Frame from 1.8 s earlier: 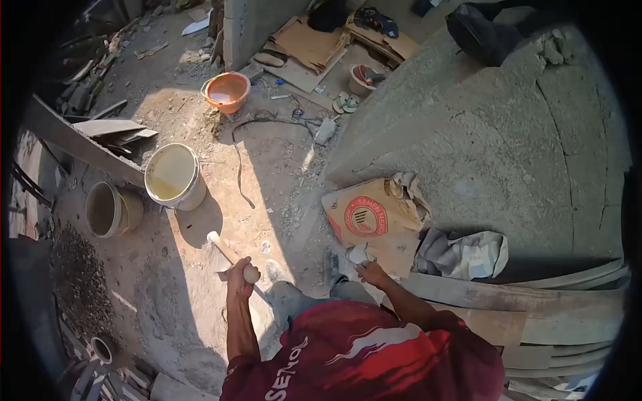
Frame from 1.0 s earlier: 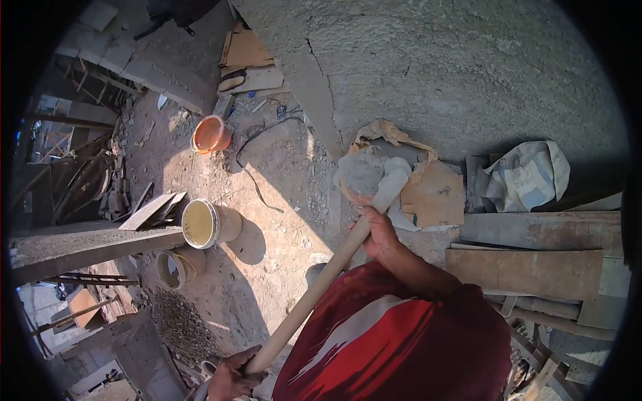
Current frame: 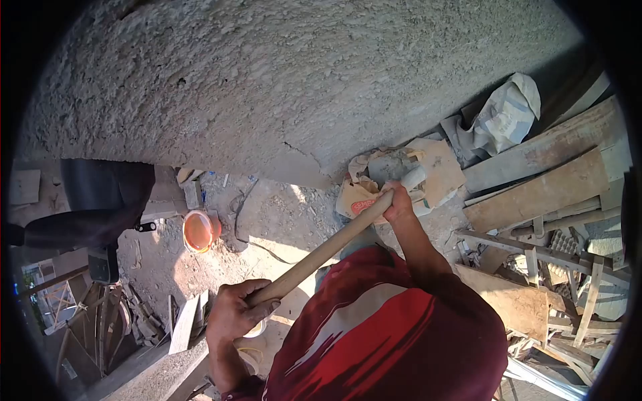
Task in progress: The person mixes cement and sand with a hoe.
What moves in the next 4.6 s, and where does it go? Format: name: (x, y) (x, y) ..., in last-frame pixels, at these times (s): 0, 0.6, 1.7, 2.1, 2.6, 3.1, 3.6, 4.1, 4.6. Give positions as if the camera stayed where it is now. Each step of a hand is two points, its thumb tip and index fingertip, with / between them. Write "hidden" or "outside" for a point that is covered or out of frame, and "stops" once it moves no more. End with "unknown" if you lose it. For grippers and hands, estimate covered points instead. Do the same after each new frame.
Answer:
wooden-handled hoe: (346, 235) (337, 209) (333, 206) (346, 195) (372, 147) (422, 186) (423, 180) (439, 179) (418, 165)
left hand: (276, 305)/(270, 286) (257, 247)/(258, 233) (264, 255)/(252, 246) (281, 249)/(274, 227) (256, 279)/(256, 279) (371, 347)/(376, 345) (412, 338)/(413, 334) (395, 312)/(398, 309) (419, 197)/(415, 192)
right hand: (388, 181)/(387, 184) (385, 177)/(386, 181) (360, 183)/(366, 194) (324, 235)/(322, 199) (351, 151)/(360, 153) (416, 143)/(422, 148) (407, 129)/(414, 135) (422, 127)/(431, 130) (399, 133)/(404, 136)

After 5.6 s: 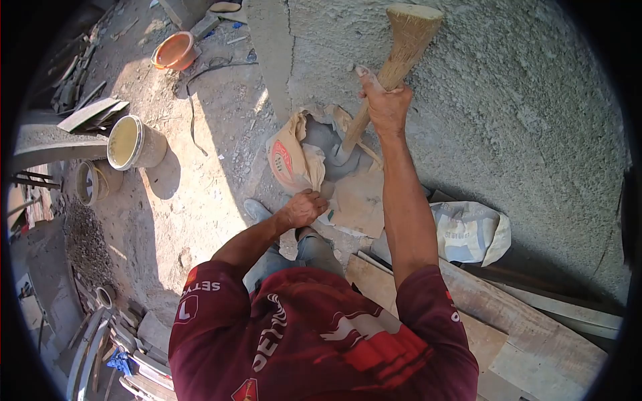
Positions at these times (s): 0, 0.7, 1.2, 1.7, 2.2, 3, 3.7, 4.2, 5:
wooden-handled hoe: (369, 108) (391, 140) (375, 177) (161, 309) (152, 347) (205, 337) (202, 338) (216, 334) (222, 323)
left hand: (318, 212)/(325, 207) (226, 259)/(217, 261) (263, 298)/(262, 301) (283, 326)/(288, 327) (190, 387)/(187, 389) (256, 352)/(255, 353) (261, 337)/(259, 336) (261, 340)/(262, 339) (268, 335)/(271, 333)
right hand: (359, 74)/(366, 80) (405, 77)/(408, 94) outside/(449, 19) (89, 317)/(98, 312) (156, 350)/(153, 348) (200, 333)/(205, 330) (209, 349)/(210, 347) (222, 336)/(222, 334) (227, 328)/(227, 325)

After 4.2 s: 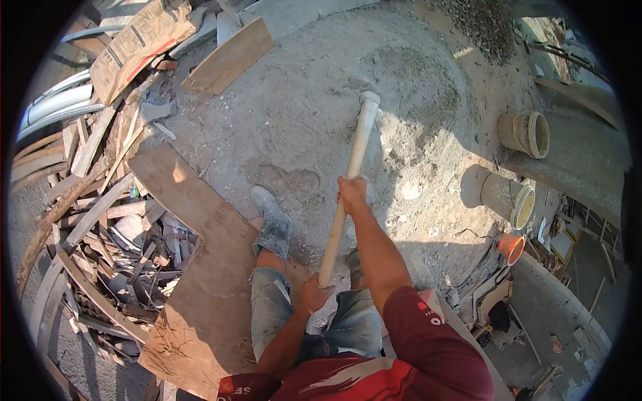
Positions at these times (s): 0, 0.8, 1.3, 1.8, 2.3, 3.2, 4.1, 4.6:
wooden-handled hoe: (352, 172) (355, 189) (444, 218) (442, 298) (463, 361) (468, 364) (457, 354) (445, 353)
left hand: (335, 288)/(325, 279) (332, 295)/(323, 288) (321, 287)/(318, 278) (389, 313)/(396, 308) (518, 319)/(520, 322) (515, 341)/(515, 340) (507, 321)/(505, 318) (493, 312)/(491, 310)
right hand: (339, 179)/(344, 183) (343, 193)/(348, 196) (447, 229)/(440, 233) (453, 300)/(448, 300) (477, 357)/(477, 356) (463, 363)/(459, 359) (462, 354)/(460, 351) (456, 355)/(452, 352)

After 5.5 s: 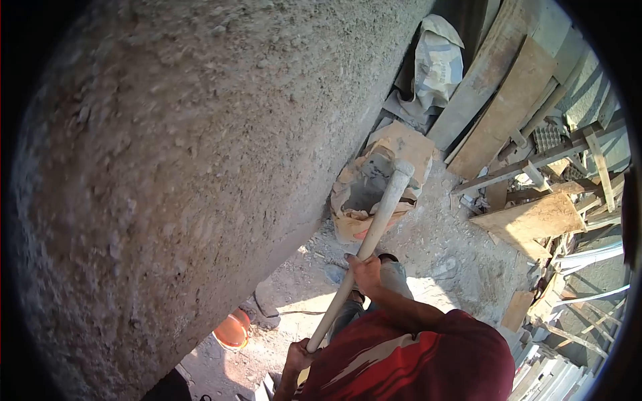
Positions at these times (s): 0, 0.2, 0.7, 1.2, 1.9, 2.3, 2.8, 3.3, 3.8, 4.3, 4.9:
wooden-handled hoe: (369, 244) (363, 238) (368, 244) (362, 219) (358, 230) (363, 230) (366, 229) (363, 231) (462, 181) (476, 144) (376, 121)
left hand: (320, 350)/(315, 347) (322, 355)/(320, 349) (329, 351)/(327, 349) (313, 312)/(308, 308) (344, 338)/(335, 331) (349, 342)/(334, 342) (356, 316)/(346, 317) (349, 364)/(350, 360) (459, 319)/(462, 315) (505, 252)/(506, 249) (502, 248)/(502, 244)
right hand: (347, 256)/(353, 258) (340, 262)/(349, 264) (347, 263)/(353, 261) (349, 218)/(353, 221) (351, 233)/(357, 233) (352, 230)/(355, 232) (361, 267)/(356, 231) (357, 255)/(348, 233) (454, 130)/(454, 120) (511, 55)/(495, 49) unknown

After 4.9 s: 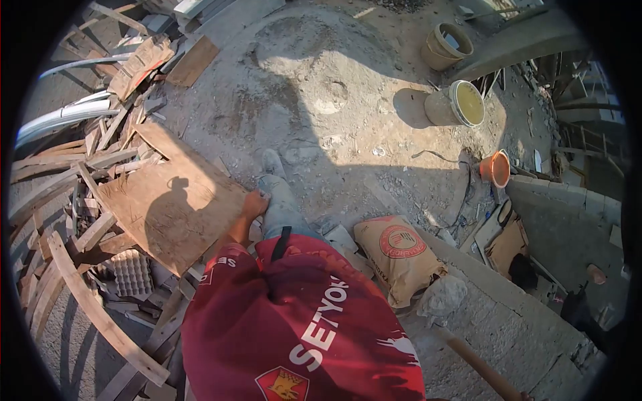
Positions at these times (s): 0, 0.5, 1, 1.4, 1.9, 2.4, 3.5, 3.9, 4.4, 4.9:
wooden-handled hoe: (471, 356) (384, 87) (219, 17) (230, 56) (248, 71) (256, 56) (416, 258) (407, 261) (412, 259) (420, 246)
left hand: (270, 197)/(263, 197) (222, 209)/(220, 214) (193, 80)/(195, 82) (240, 86)/(236, 94) (249, 133)/(246, 132) (255, 135)/(253, 134) (361, 165)/(361, 157) (405, 171)/(409, 167) (426, 178)/(429, 174) (427, 180)/(428, 175)
right hand: (544, 399)/outside (447, 24)/(453, 29) (222, 36)/(218, 29) (244, 73)/(249, 67) (241, 82)/(247, 81) (233, 75)/(240, 71) (433, 247)/(429, 247) (417, 258)/(414, 259) (423, 257)/(418, 258) (423, 249)/(418, 248)

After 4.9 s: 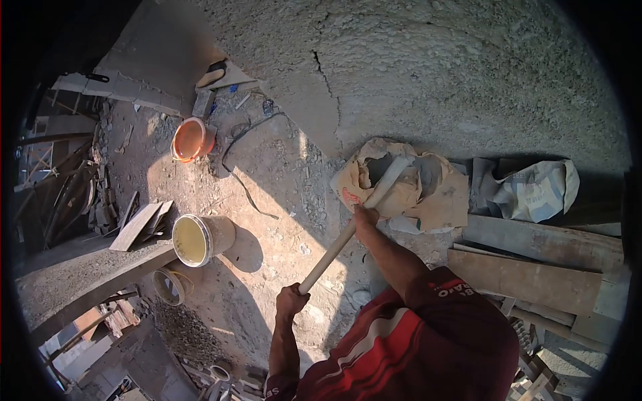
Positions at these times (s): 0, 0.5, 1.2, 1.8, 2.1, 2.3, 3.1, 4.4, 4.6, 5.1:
wooden-handled hoe: (359, 219) (362, 221) (362, 217) (356, 221) (362, 212) (364, 205) (344, 231) (458, 209) (469, 212) (496, 180)
left hand: (308, 295)/(302, 291) (314, 299)/(297, 296) (308, 300)/(298, 279) (281, 259)/(280, 264) (294, 243)/(273, 228) (307, 275)/(283, 263) (288, 284)/(291, 283) (297, 302)/(299, 302) (306, 323)/(310, 323) (375, 324)/(375, 324)
right hand: (357, 206)/(360, 207) (364, 198)/(364, 198) (364, 194)/(362, 200) (304, 256)/(315, 239) (305, 237)/(319, 219) (319, 230)/(328, 207) (285, 265)/(295, 238) (516, 134)/(529, 128) (539, 134)/(548, 130) (546, 104)/(547, 100)

